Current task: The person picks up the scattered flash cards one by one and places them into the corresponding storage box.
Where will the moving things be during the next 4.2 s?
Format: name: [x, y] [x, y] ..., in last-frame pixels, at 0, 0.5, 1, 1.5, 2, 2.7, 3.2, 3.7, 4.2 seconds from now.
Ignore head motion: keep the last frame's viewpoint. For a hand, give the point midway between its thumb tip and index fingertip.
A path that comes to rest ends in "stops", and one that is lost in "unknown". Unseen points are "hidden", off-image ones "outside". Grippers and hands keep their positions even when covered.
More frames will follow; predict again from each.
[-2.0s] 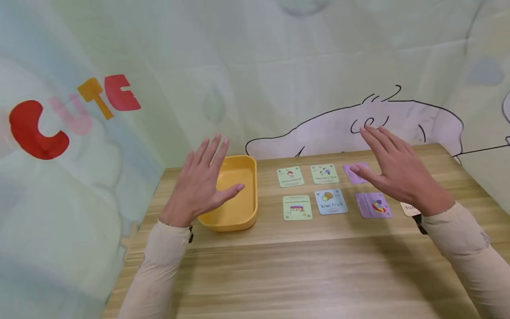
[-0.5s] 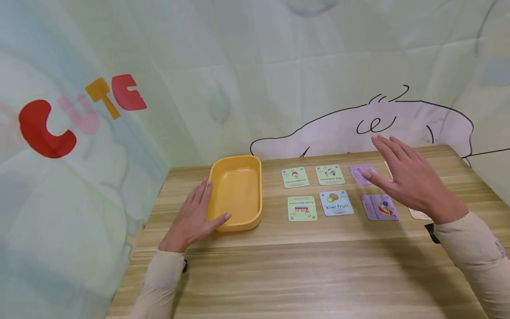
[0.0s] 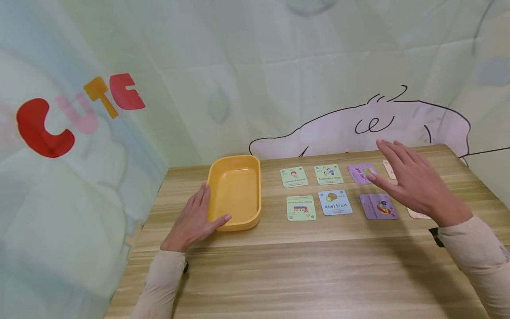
right hand: [361, 160] [366, 164] [369, 166] [372, 169] [372, 174] [375, 180] [387, 187] [395, 192] [399, 197]

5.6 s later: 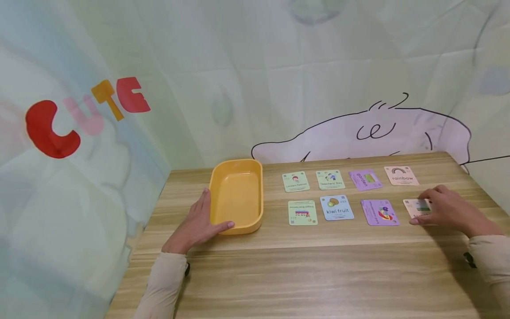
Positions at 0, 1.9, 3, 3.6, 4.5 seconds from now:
peach "sunshine" flash card: [420, 210] [430, 212] [429, 212] [425, 210] [410, 202]
right hand: [403, 210] [408, 208] [405, 206] [399, 200] [390, 195]

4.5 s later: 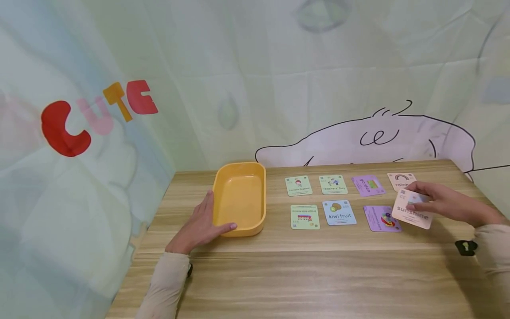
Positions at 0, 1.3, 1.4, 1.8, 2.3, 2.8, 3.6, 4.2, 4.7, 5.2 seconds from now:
peach "sunshine" flash card: [413, 208] [379, 198] [377, 197] [365, 194] [351, 192] [340, 191] [325, 191] [313, 190] [303, 189] [294, 186]
right hand: [392, 201] [361, 191] [359, 191] [348, 188] [335, 188] [325, 188] [310, 187] [297, 187] [289, 185] [280, 183]

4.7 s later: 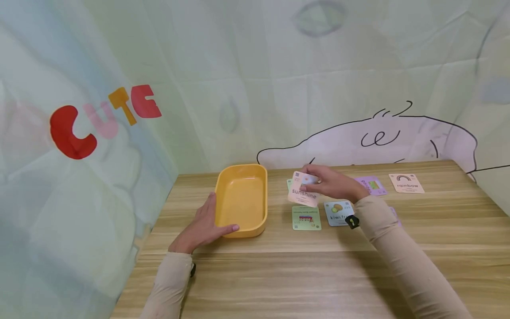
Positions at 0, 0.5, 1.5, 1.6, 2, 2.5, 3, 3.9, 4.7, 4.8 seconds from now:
peach "sunshine" flash card: [304, 190] [295, 187] [279, 188] [278, 189] [272, 191] [265, 195] [260, 196] [247, 216] stops
right hand: [290, 186] [281, 184] [267, 184] [266, 185] [260, 187] [253, 191] [248, 192] [244, 189] [294, 183] [302, 182]

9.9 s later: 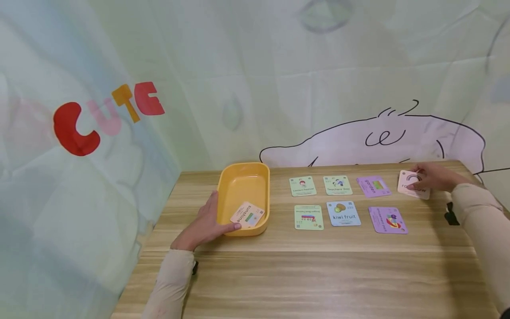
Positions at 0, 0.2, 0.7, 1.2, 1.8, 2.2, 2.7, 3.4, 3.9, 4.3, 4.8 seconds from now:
peach "rainbow" flash card: [414, 184] [414, 184] [412, 185] [414, 185] [414, 185] [411, 184] [410, 183] [407, 183] [401, 182] [394, 181] [384, 179]
right hand: [396, 181] [394, 181] [393, 179] [395, 178] [395, 177] [393, 175] [392, 174] [388, 172] [384, 173] [378, 171] [368, 169]

